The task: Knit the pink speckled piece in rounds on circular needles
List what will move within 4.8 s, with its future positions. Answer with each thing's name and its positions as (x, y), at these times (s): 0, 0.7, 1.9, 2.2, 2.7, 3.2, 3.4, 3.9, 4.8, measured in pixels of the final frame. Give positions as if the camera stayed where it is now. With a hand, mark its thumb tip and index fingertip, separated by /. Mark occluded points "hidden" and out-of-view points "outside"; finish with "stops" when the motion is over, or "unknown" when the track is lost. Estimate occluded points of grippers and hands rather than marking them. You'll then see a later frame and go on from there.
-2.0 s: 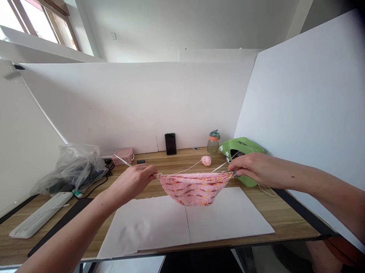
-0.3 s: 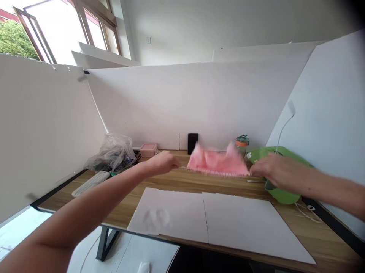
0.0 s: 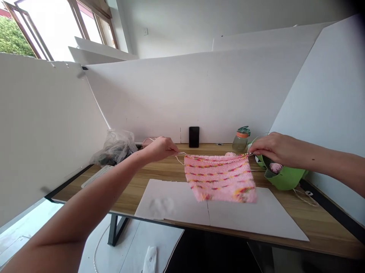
pink speckled knitting on circular needles: (220, 177) (231, 214) (219, 205) (220, 206) (219, 204) (218, 204) (217, 202) (217, 199) (215, 196)
left hand: (176, 151)/(179, 153) (177, 176)/(179, 178) (206, 200)/(213, 199) (217, 211)/(218, 198) (211, 199)/(214, 190) (197, 186)/(204, 187) (198, 185)/(204, 184) (213, 206)/(215, 201) (210, 215)/(216, 213)

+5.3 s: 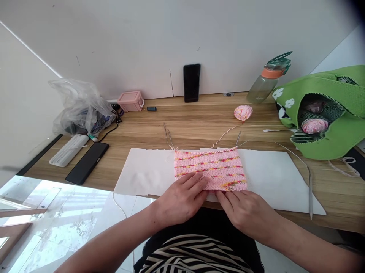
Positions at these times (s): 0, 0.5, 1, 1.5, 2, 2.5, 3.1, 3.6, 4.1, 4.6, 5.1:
pink speckled knitting on circular needles: (210, 170) (210, 174) (208, 173) (209, 179) (210, 176) (209, 178) (207, 177) (207, 173) (208, 168) (208, 167) (209, 165)
left hand: (202, 199)/(206, 193) (203, 198)/(202, 193) (206, 203)/(202, 200) (197, 157)/(198, 159) (198, 161)/(199, 160) (196, 164)/(197, 161) (195, 163)/(195, 159) (199, 159)/(195, 156) unknown
right hand: (227, 201)/(217, 196) (225, 205)/(217, 203) (223, 189)/(218, 190) (216, 160)/(214, 163) (218, 158)/(216, 161) (221, 161)/(216, 166) (208, 166)/(210, 164) (211, 161)/(208, 156) (204, 149)/(213, 153) (208, 153)/(213, 151) (209, 142)/(213, 151)

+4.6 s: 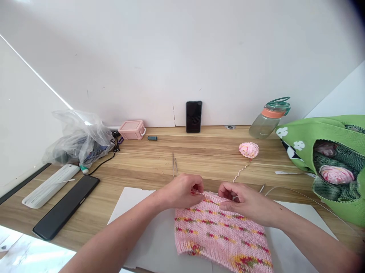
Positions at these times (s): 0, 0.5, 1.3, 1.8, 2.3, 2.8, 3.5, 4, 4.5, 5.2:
pink speckled knitting on circular needles: (220, 229) (221, 227) (222, 226) (220, 220) (220, 216) (221, 216) (221, 219) (221, 217) stops
left hand: (199, 198)/(201, 196) (207, 193)/(199, 192) (198, 193)/(203, 196) (200, 189)/(203, 191) (196, 184)/(205, 188) (233, 241)/(237, 208) (232, 250)/(239, 209) (230, 236)/(240, 211) (228, 226)/(237, 209) (225, 219)/(234, 205)
right hand: (218, 205)/(224, 202) (220, 191)/(224, 202) (231, 199)/(239, 201) (226, 191)/(231, 197) (223, 184)/(228, 193) (233, 174)/(231, 184) (255, 183)/(259, 190) (260, 199)/(253, 202) outside/(223, 258) (229, 262)/(212, 248)

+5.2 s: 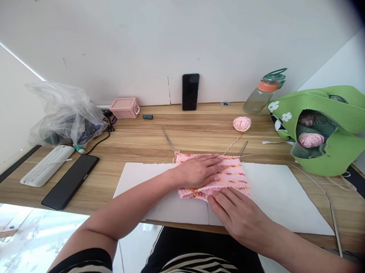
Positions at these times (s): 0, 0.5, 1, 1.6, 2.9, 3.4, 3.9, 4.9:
pink speckled knitting on circular needles: (213, 178) (211, 179) (214, 177) (214, 174) (210, 168) (203, 165) (203, 163) (203, 162)
left hand: (218, 179)/(226, 168) (219, 195)/(226, 170) (219, 186)/(227, 172) (217, 194)/(229, 175) (218, 207)/(227, 171) (216, 206)/(220, 175) unknown
right hand: (221, 206)/(208, 199) (236, 201)/(227, 195) (237, 200)/(223, 193) (228, 207)/(221, 201) (219, 177)/(218, 159) (210, 173)/(208, 157) (203, 178)/(205, 160) (203, 178)/(205, 158)

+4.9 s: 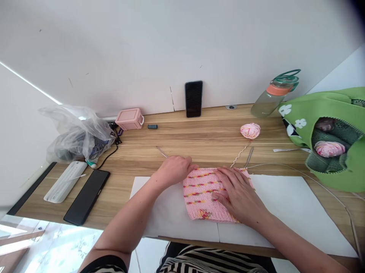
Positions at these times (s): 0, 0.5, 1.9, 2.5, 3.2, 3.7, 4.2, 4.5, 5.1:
pink speckled knitting on circular needles: (214, 194) (216, 194) (222, 196) (222, 196) (222, 196) (222, 196) (222, 196) (222, 196) (222, 200)
left hand: (197, 166)/(186, 169) (189, 167)/(183, 166) (230, 224)/(228, 183) (230, 224)/(233, 190) (229, 223)/(232, 188) (228, 223)/(229, 185) (229, 226)/(226, 180) (225, 223)/(226, 182) (207, 245)/(210, 212)
right hand: (213, 193)/(214, 172) (213, 201)/(209, 184) (223, 152)/(210, 152) (205, 145)/(201, 144) (202, 143)/(201, 141) (220, 190)/(219, 164) (218, 203)/(227, 175) (218, 205)/(227, 176) (225, 203)/(227, 176)

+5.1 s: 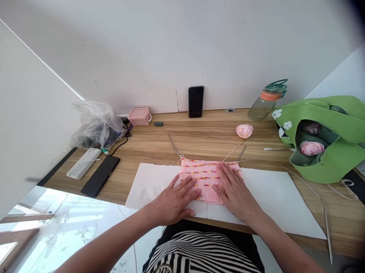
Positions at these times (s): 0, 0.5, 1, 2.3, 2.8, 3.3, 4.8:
left hand: (195, 216)/(201, 192) (200, 199)/(203, 200) (205, 203)/(204, 202) (187, 200)/(195, 188) (186, 200)/(195, 191) (203, 212)/(203, 186) (180, 174)/(181, 169)
right hand: (214, 186)/(217, 165) (227, 204)/(219, 198) (228, 207)/(220, 199) unknown

